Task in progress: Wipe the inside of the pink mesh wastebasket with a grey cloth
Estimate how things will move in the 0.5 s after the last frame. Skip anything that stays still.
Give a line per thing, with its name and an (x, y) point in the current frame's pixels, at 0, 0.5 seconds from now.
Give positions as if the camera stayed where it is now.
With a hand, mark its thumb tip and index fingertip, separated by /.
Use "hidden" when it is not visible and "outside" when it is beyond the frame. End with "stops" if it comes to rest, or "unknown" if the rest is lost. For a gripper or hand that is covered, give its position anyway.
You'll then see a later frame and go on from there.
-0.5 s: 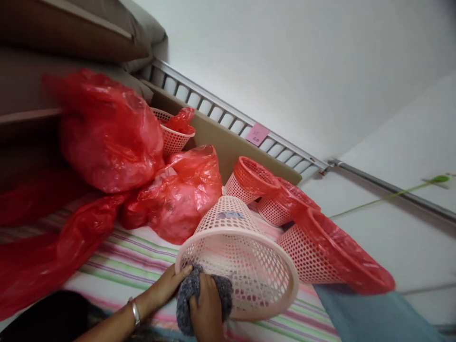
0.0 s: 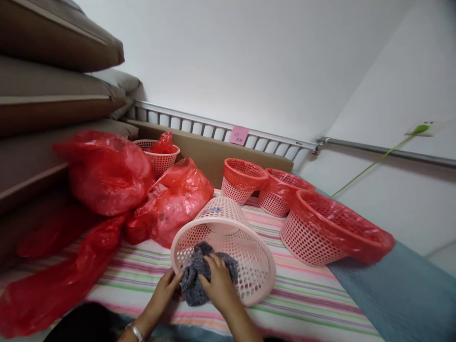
grey cloth: (203, 274) (218, 270)
left hand: (184, 269)/(187, 273) (210, 295)/(210, 271)

